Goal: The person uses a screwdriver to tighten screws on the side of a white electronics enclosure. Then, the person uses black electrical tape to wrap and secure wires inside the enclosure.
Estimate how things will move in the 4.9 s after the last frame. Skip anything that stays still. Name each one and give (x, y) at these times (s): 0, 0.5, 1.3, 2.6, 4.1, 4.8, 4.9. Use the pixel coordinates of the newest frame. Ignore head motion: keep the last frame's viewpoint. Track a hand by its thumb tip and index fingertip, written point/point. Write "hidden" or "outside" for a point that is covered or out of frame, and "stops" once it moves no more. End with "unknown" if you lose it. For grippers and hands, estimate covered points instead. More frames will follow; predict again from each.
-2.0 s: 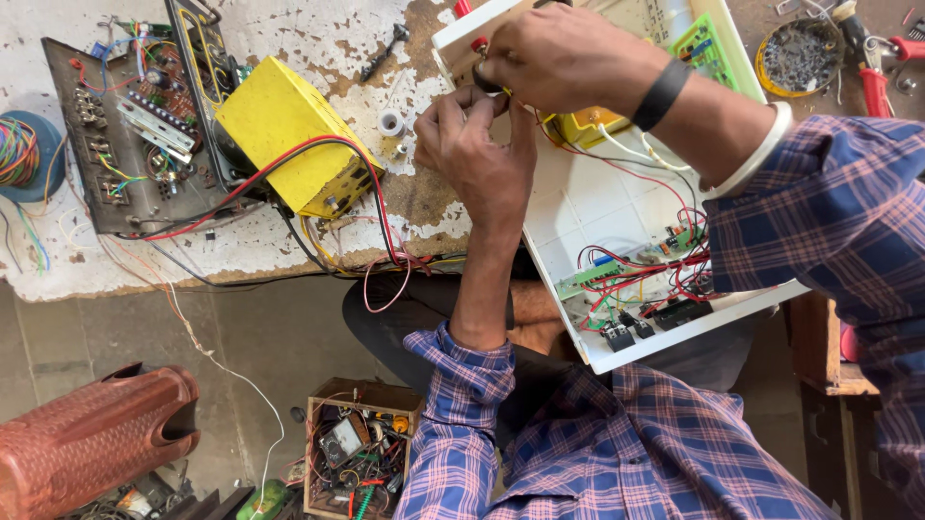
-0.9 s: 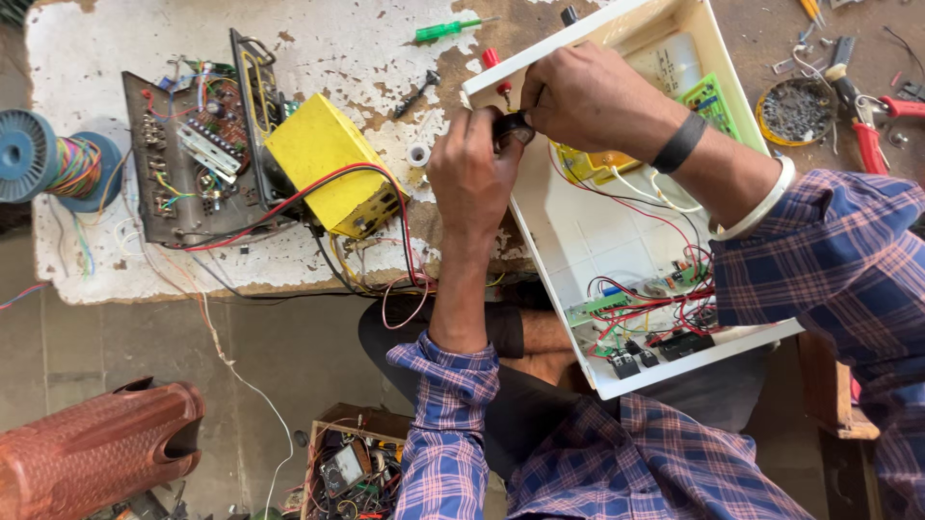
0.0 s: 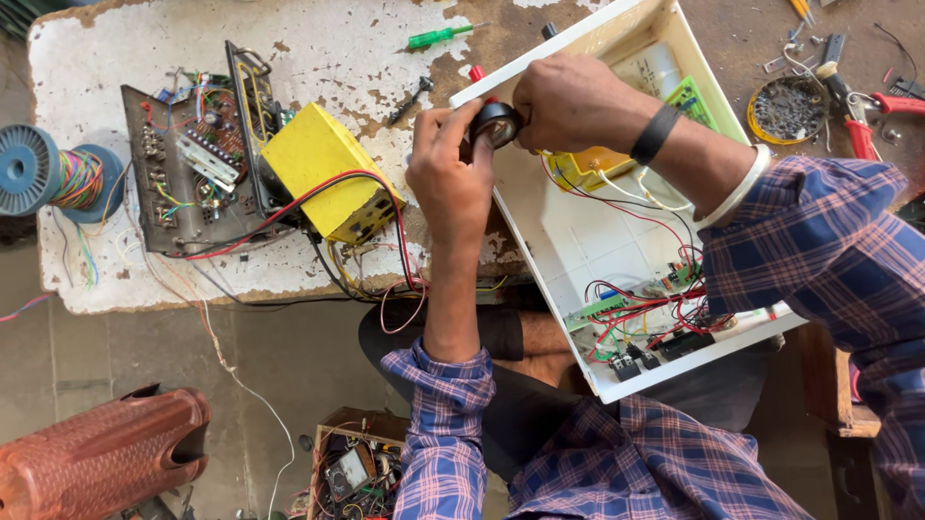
black electrical tape roll: (494, 126) (499, 106) (519, 116) (522, 105) (498, 117) (498, 138) (501, 150)
left hand: (490, 136)/(478, 100) (521, 145)/(500, 100) (519, 157)/(495, 153) (508, 148)/(496, 147) (512, 152)/(487, 131) (521, 144)/(479, 145) (527, 162)/(482, 159)
right hand: (526, 135)/(538, 126) (519, 127)/(519, 106) (534, 114)/(517, 102) (535, 134)/(548, 119) (508, 131)/(508, 115) (519, 123)/(515, 116) (520, 121)/(515, 119)

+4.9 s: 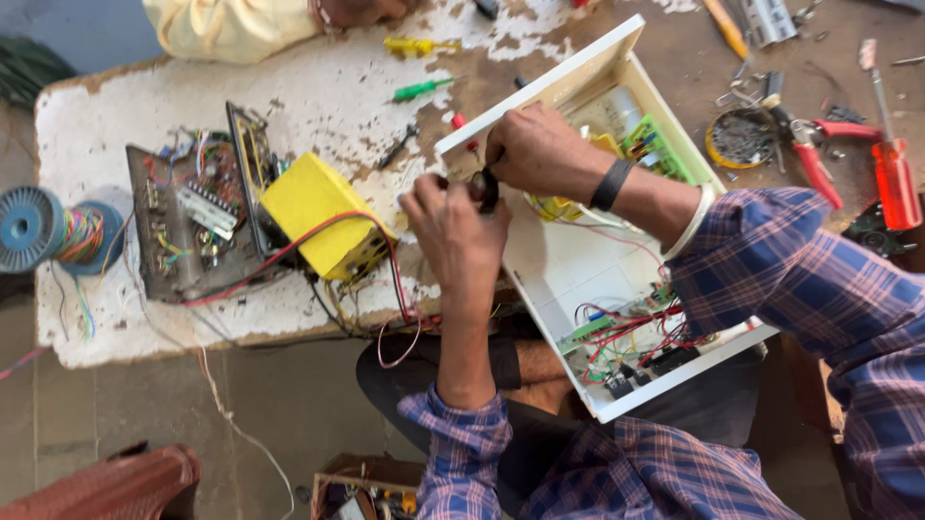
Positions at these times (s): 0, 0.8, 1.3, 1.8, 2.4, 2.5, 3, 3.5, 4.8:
black electrical tape roll: (484, 189) (471, 169) (480, 157) (499, 140) (483, 167) (482, 173) (475, 193) (461, 182) (485, 164)
left hand: (509, 199)/(467, 198) (490, 198)/(453, 165) (480, 187)/(473, 156) (474, 162)/(478, 136) (493, 200)/(462, 180) (494, 202)/(458, 177) (490, 188)/(454, 186) (475, 176)/(445, 180) (487, 191)/(470, 144)
right hand: (499, 163)/(495, 162) (497, 171)/(506, 164) (493, 182)/(510, 168) (501, 180)/(514, 172) (494, 178)/(503, 169) (494, 174)/(500, 169) (494, 183)/(504, 170) (494, 174)/(500, 164) (505, 180)/(516, 173)

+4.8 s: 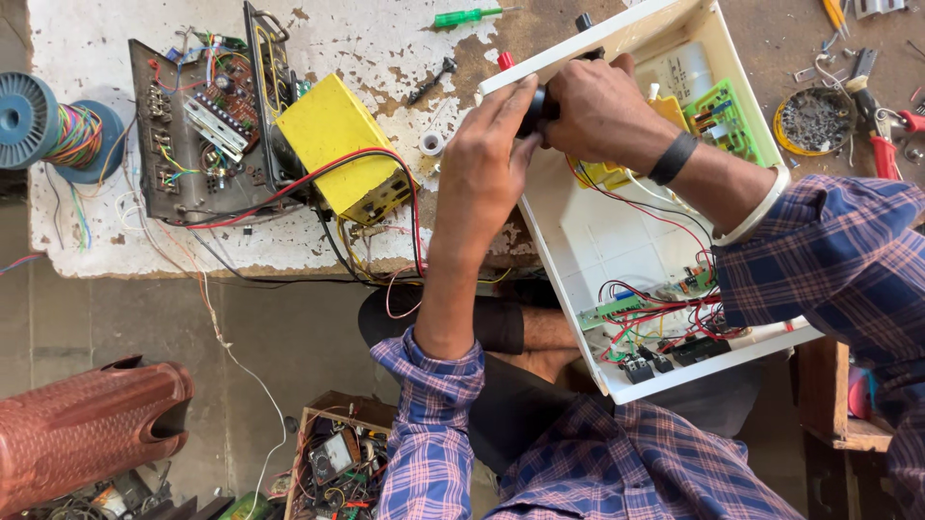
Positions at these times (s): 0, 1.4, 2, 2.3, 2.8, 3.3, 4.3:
left hand: (537, 138)/(529, 79) (551, 140)/(514, 125) (522, 132)/(508, 124) (527, 129)/(513, 120) (523, 132)/(511, 122) (541, 127)/(518, 130) (511, 148)/(498, 140)
right hand: (553, 130)/(566, 123) (521, 121)/(523, 92) (533, 110)/(537, 94) (546, 126)/(559, 104) (535, 108)/(555, 95) (549, 108)/(551, 87) (552, 107)/(538, 90)

